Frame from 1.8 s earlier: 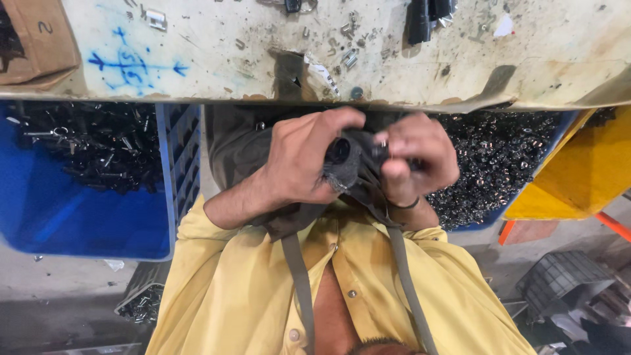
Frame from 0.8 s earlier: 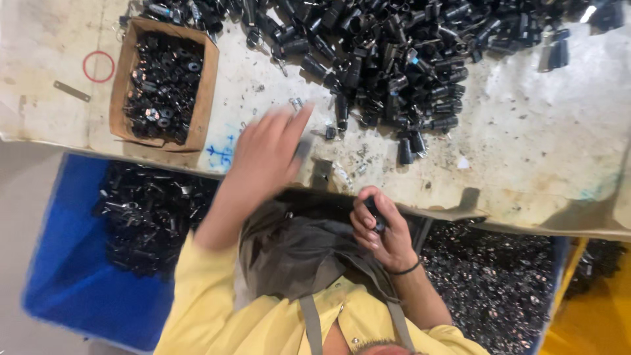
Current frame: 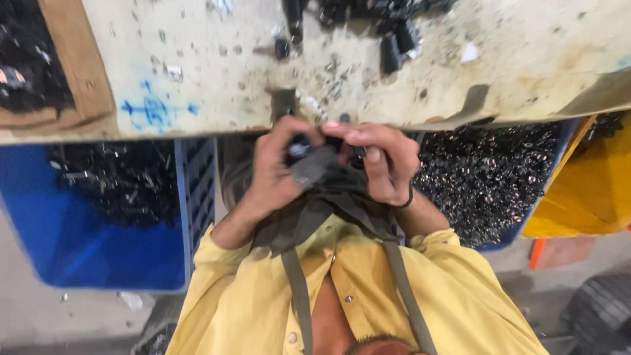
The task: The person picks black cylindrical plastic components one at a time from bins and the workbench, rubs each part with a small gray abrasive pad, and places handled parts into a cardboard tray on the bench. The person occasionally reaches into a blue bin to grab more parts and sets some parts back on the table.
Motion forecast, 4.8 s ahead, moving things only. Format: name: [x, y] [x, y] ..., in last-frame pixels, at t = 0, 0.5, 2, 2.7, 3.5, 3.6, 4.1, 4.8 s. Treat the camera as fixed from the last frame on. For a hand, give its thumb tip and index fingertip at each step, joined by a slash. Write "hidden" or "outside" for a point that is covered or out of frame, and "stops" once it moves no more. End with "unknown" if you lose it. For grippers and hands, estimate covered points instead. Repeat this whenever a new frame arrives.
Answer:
black cylindrical plastic housing: hidden hidden [241, 112] [340, 178] hidden hidden hidden hidden
black cylindrical plastic housing: hidden hidden hidden hidden hidden hidden [267, 40] [329, 180]
handful of small black inserts: [357, 154] hidden [364, 139] [360, 142] [355, 145] [348, 142] [379, 135] [379, 119]
left hand: [331, 156]/[316, 133] [322, 202]/[354, 128] [283, 120]/[269, 110] [344, 191]/[360, 120] [172, 95]/[123, 41] unknown
right hand: [371, 148]/[354, 135] [337, 190]/[335, 181] [384, 130]/[355, 110] [346, 180]/[355, 172] [373, 116]/[349, 126] [369, 123]/[341, 131] [396, 134]/[391, 126] [338, 185]/[336, 172]

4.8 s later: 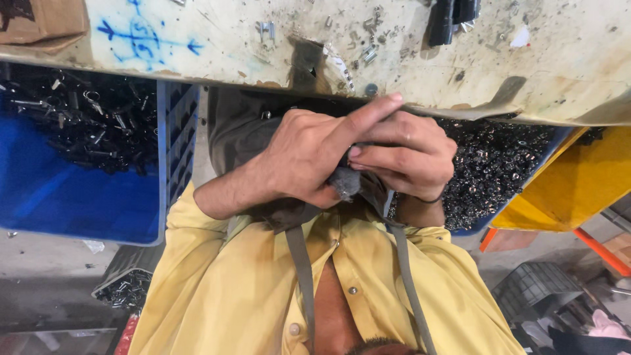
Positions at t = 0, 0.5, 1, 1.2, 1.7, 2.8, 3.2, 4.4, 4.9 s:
black cylindrical plastic housing: hidden hidden outside [241, 92] [345, 165] hidden hidden hidden hidden
black cylindrical plastic housing: hidden hidden hidden hidden hidden outside [337, 143] hidden hidden
black cylindrical plastic housing: hidden hidden hidden hidden hidden hidden hidden outside [340, 146]
handful of small black inserts: [411, 98] [417, 84] [412, 129] [378, 129] hidden [397, 112] [399, 116] [406, 129] hidden
left hand: [334, 188]/[379, 100] [157, 112]/[90, 37] outside [297, 115]/[277, 85] [333, 186]/[376, 106] [254, 32]/outside [350, 154]/[357, 90] outside [355, 162]/[361, 94]
right hand: [355, 166]/[358, 151] [430, 109]/[402, 97] [438, 120]/[405, 118] [406, 129]/[389, 114] [354, 168]/[359, 155] [414, 112]/[400, 93] [352, 145]/[365, 140] [425, 127]/[404, 115] [363, 152]/[367, 146]

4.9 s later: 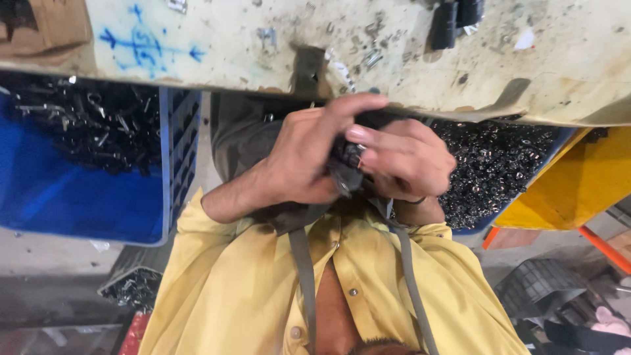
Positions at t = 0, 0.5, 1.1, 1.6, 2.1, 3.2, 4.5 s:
black cylindrical plastic housing: hidden hidden hidden outside [217, 93] [349, 157] hidden
handful of small black inserts: hidden hidden hidden [515, 166] [545, 197] [381, 137] [413, 105]
left hand: [358, 167]/[364, 101] [282, 177]/[317, 97] unknown
right hand: [366, 158]/[370, 151] [372, 177]/[370, 154] [496, 89]/[534, 103] [559, 146]/[555, 130] [588, 193]/[596, 178] [402, 127]/[388, 115] [435, 93]/[414, 65]

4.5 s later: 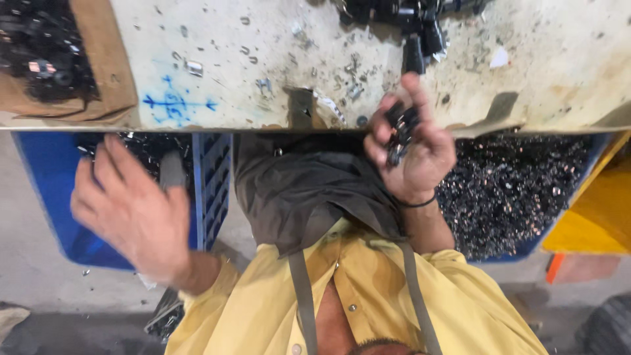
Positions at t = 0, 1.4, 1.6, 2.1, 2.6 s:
black cylindrical plastic housing: hidden [339, 166] [349, 177] [339, 179] [345, 144]
handful of small black inserts: [400, 128] [386, 170] hidden hidden hidden
left hand: [182, 166]/[137, 129] [366, 179]/[360, 137] [366, 184]/[359, 127] [357, 189]/[368, 125] [355, 153]/[360, 107]
right hand: [419, 115]/[396, 93] [405, 163]/[404, 149] [371, 179]/[379, 167] [366, 181]/[374, 175] [374, 137]/[377, 126]

